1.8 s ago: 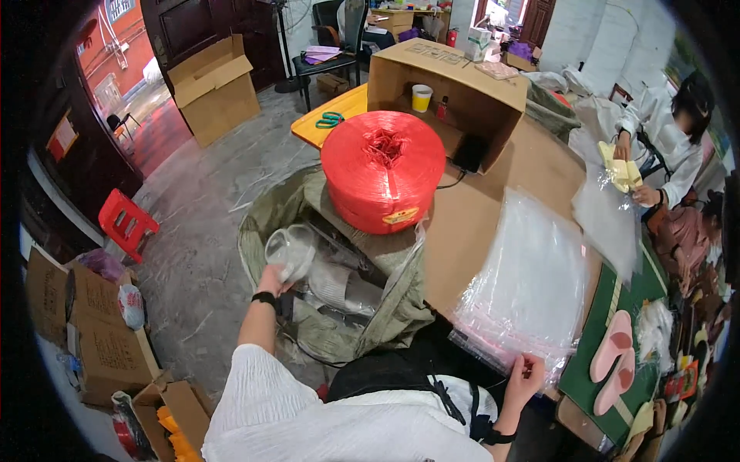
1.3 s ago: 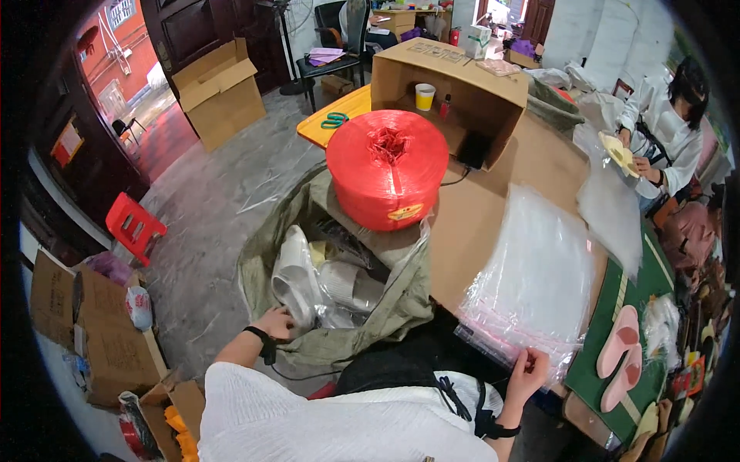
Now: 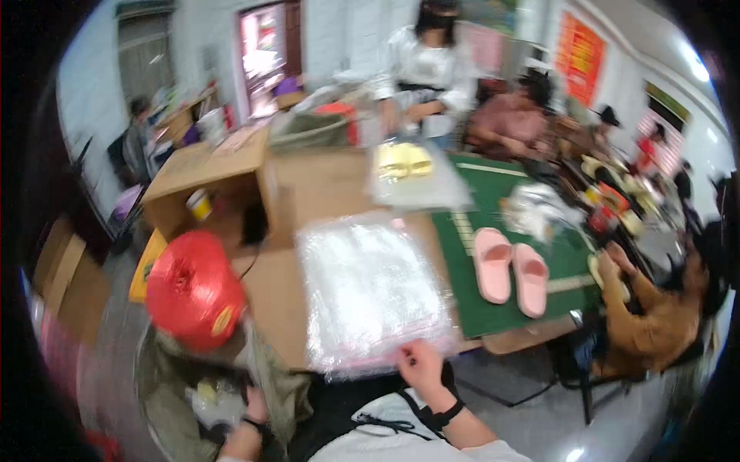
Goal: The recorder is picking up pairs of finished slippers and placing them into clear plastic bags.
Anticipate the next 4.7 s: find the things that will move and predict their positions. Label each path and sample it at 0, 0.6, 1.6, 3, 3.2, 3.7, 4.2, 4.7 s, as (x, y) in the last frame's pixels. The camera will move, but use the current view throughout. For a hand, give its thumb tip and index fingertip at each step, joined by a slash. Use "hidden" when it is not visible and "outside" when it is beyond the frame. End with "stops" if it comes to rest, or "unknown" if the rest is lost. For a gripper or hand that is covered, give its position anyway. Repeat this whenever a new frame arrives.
pair of pink slippers: (511, 271) (511, 271) (476, 287) (430, 372) (441, 363) (438, 365) (431, 362) (385, 307)
left hand: (255, 378)/(278, 372) (369, 374)/(371, 344) (382, 357)/(379, 335) (380, 332)/(385, 326) (378, 339)/(386, 326) (382, 343)/(390, 324) (400, 357)/(412, 337) (402, 380)/(421, 363)
right hand: (399, 352)/(403, 350) (441, 332)/(444, 327) (475, 287)/(486, 287) (448, 384)/(447, 363) (449, 377)/(454, 370) (440, 375)/(446, 370) (432, 370)/(441, 367) (383, 326)/(387, 311)

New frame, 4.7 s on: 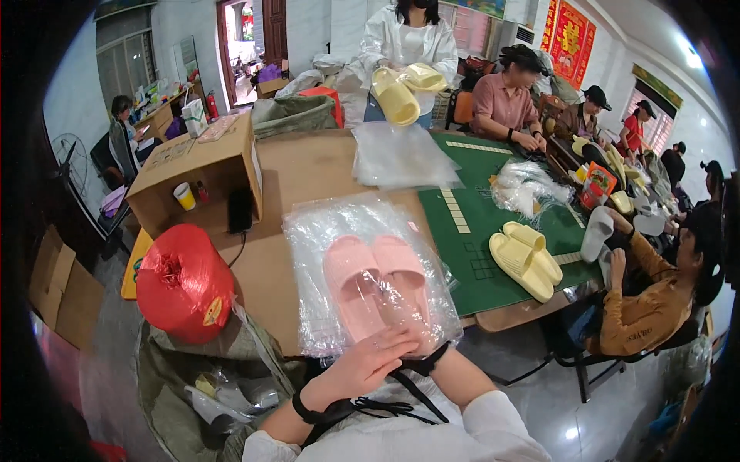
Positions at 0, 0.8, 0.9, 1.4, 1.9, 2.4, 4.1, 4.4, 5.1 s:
pair of pink slippers: (377, 289) (368, 275) (368, 275) (372, 275) (381, 289) (371, 283) (199, 395) stops
clear plastic bag: (370, 281) (369, 281) (372, 281) (376, 277) (381, 286) (362, 286) (201, 394) stops
left hand: (398, 363)/(416, 345) (328, 336)/(328, 352) (341, 343)/(338, 354) (319, 333)/(328, 327) (352, 358)/(357, 348) (356, 344)/(359, 334) (212, 375)/(217, 372) (241, 399)/(226, 402) (381, 346)/(379, 318)
right hand: (376, 309)/(379, 293) (466, 306)/(460, 309) (452, 306)/(447, 309) (454, 291)/(450, 291) (435, 309)/(427, 302) (407, 338)/(420, 308) (400, 344)/(401, 339) (485, 289)/(495, 276) (521, 255)/(527, 251)

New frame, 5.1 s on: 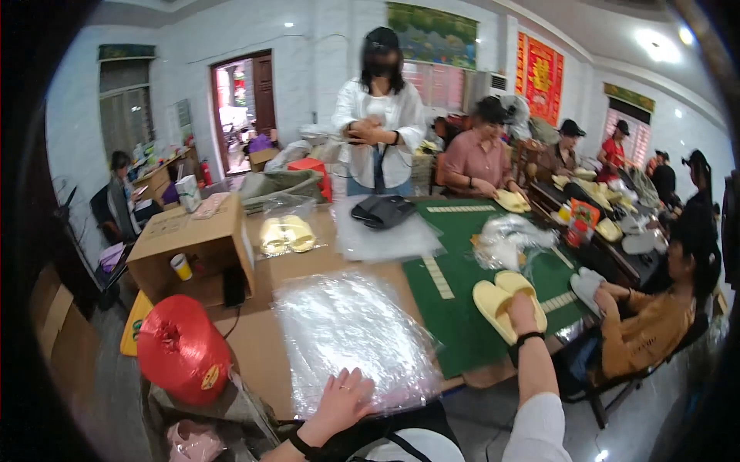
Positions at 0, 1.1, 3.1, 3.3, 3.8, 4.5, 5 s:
pair of yellow slippers: (510, 305) (503, 361) (417, 402) (399, 391) (363, 334) (360, 339) (362, 342)
left hand: (373, 408)/(370, 383) (375, 410)/(371, 385) (383, 398)/(387, 392) (388, 402)/(393, 394) (365, 401)/(370, 394) (323, 420)/(316, 395) (325, 423)/(331, 410)
right hand: (509, 307)/(514, 302) (515, 351)/(501, 342) (423, 407)/(428, 398) (405, 393)/(410, 385) (353, 332)/(371, 322) (450, 382)/(444, 364) (439, 382)/(436, 378)

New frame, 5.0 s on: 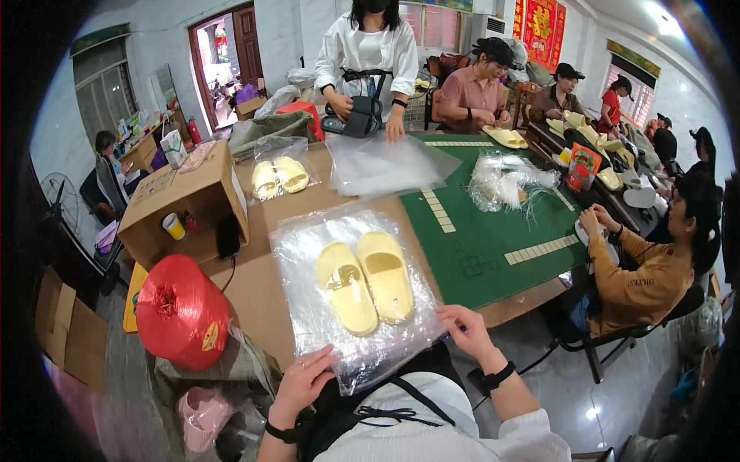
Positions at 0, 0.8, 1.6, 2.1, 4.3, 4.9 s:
left hand: (330, 373)/(336, 359) (340, 373)/(338, 369) (323, 334)/(320, 347) (352, 319)/(338, 309) (247, 371)/(256, 368) (346, 372)/(330, 341)
right hand: (445, 324)/(442, 320) (446, 326)/(443, 321) (386, 330)/(383, 309) (386, 328)/(383, 307) (402, 317)/(405, 305) (379, 320)/(383, 310)

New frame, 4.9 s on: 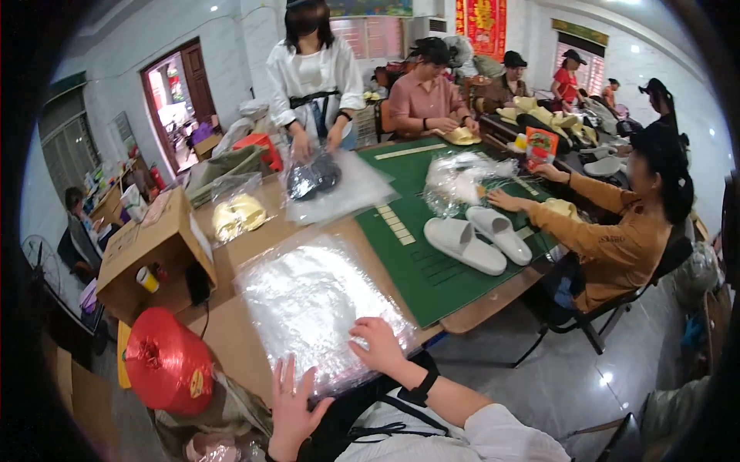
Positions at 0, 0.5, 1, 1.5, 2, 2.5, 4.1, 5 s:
pair of white slippers: (478, 239) (477, 239) (455, 257) (431, 300) (453, 312) (398, 366) (330, 320) (331, 312)
clear plastic bag: (323, 310) (323, 310) (323, 310) (323, 310) (323, 310) (316, 309) (330, 321) (334, 324)
left hand: (327, 399)/(305, 371) (346, 388)/(333, 358) (347, 385)/(335, 356) (343, 382)/(327, 356) (323, 364)/(322, 354) (331, 370)/(335, 349) (303, 388)/(307, 398) (277, 377)/(282, 371)
right hand: (352, 343)/(353, 332) (485, 239)/(504, 230) (454, 252)/(466, 246) (428, 296)/(445, 291) (465, 312)/(466, 314) (409, 378)/(418, 370) (439, 330)/(434, 337) (413, 295)/(410, 298)

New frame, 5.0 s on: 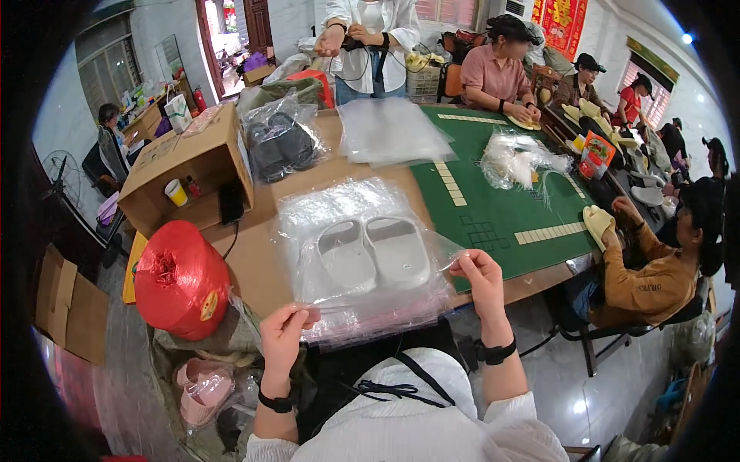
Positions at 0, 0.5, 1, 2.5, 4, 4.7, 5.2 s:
pair of white slippers: (373, 254) (379, 267) (378, 266) (371, 258) (236, 405) (218, 376) hidden
clear plastic bag: (370, 268) (372, 277) (370, 277) (361, 262) (242, 404) (222, 377) hidden
left hand: (302, 311)/(308, 306) (321, 338)/(324, 325) (347, 330)/(342, 321) (330, 303)/(328, 299) (251, 418)/(253, 414) (249, 378)/(264, 391) (375, 329)/(376, 299)
right hand: (463, 257)/(458, 259) (464, 262)/(459, 269) (463, 269)/(459, 274) (408, 296)/(426, 274) (397, 290)/(396, 276) (395, 293)/(399, 282) (382, 294)/(386, 284)

